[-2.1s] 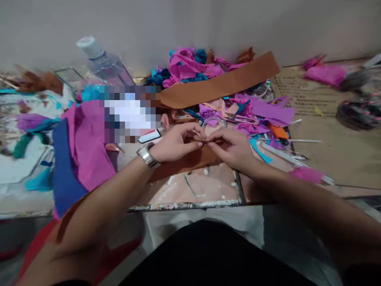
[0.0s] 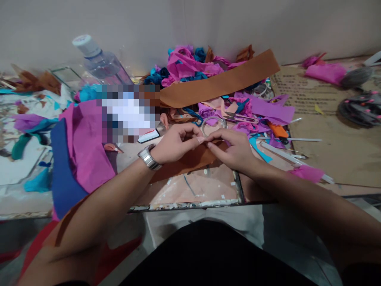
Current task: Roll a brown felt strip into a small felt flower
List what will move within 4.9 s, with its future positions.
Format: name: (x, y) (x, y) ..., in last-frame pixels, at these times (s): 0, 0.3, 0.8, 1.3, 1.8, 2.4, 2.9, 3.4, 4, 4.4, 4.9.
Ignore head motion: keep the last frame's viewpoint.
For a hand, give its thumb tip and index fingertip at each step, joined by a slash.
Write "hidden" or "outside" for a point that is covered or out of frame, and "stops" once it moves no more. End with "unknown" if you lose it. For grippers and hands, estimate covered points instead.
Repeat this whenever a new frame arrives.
brown felt strip: (192, 160) (192, 160) (193, 160) (194, 160) (194, 160) (196, 160) (197, 160) (198, 161) stops

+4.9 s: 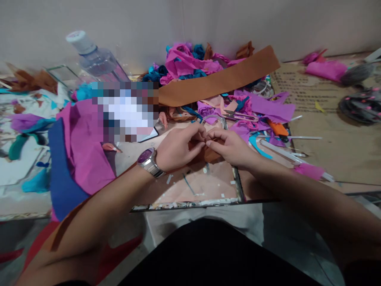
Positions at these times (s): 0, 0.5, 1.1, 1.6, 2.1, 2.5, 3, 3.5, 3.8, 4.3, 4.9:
brown felt strip: (199, 157) (197, 156) (196, 153) (195, 158) (193, 159) (192, 156) (191, 159) stops
left hand: (201, 144)/(205, 140) (202, 141)/(205, 136) (198, 134)/(201, 130) (203, 143)/(201, 145) (205, 144)/(203, 147) (201, 140)/(199, 145) (204, 148)/(200, 151) (200, 146)/(201, 150) (200, 146)/(201, 150) (202, 147)/(198, 153) (207, 144)/(198, 151)
right hand: (206, 143)/(205, 146) (207, 139)/(210, 145) (208, 138)/(211, 143) (219, 125)/(208, 139) (206, 142)/(206, 143) (210, 139)/(211, 143) (205, 144)/(202, 143) (205, 144)/(201, 142) (206, 144)/(201, 142) (208, 144)/(201, 143) (208, 146)/(201, 144)

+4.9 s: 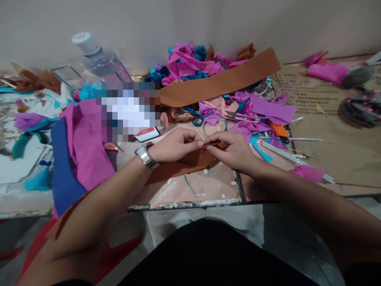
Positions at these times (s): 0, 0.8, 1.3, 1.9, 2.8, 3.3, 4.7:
left hand: (208, 145)/(199, 151) (208, 144)/(204, 147) (205, 145)/(209, 143) (204, 146)/(201, 141) (207, 146)/(204, 140) (209, 142)/(205, 144) (196, 135)/(193, 136)
right hand: (209, 147)/(202, 145) (208, 144)/(205, 142) (209, 143)/(204, 141) (209, 144)/(203, 142) (208, 142)/(206, 140) (207, 143)/(206, 143) (211, 138)/(211, 140)

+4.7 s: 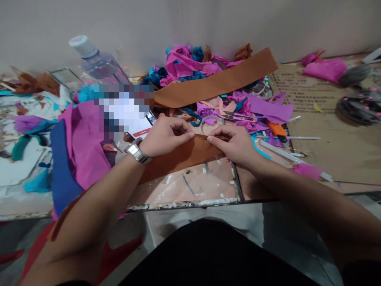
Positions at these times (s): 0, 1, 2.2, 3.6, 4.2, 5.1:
left hand: (194, 135)/(191, 137) (200, 147)/(199, 142) (201, 143)/(201, 141) (199, 140)/(197, 138) (200, 144)/(201, 136) (184, 140)/(192, 135)
right hand: (209, 138)/(209, 139) (205, 145)/(202, 143) (206, 144)/(202, 143) (208, 141)/(205, 139) (208, 140)/(205, 138) (208, 142)/(201, 141)

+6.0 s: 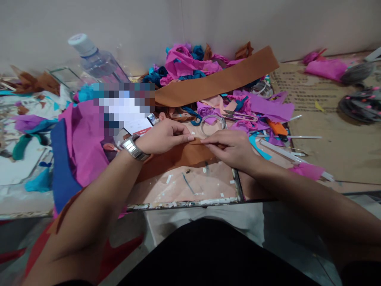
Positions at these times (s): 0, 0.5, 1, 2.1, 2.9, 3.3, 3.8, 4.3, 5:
left hand: (196, 138)/(186, 144) (201, 145)/(198, 142) (201, 143)/(201, 147) (202, 140)/(191, 150) (201, 142)/(204, 143) (197, 141)/(202, 144) (203, 144)/(205, 146) (199, 143)/(200, 147) (204, 143)/(200, 150)

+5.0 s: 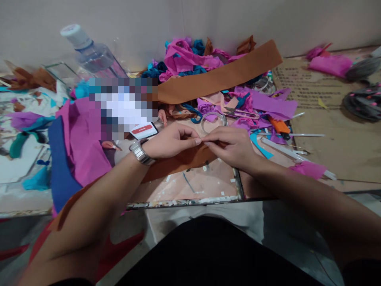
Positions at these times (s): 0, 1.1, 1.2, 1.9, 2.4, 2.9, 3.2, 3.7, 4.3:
right hand: (208, 142)/(200, 143) (208, 142)/(203, 140) (207, 141)/(203, 140) (208, 141)/(204, 141) (208, 141)/(203, 140) (209, 139)/(206, 137) (207, 140)/(203, 138) (209, 138)/(205, 138) (206, 141)/(204, 141)

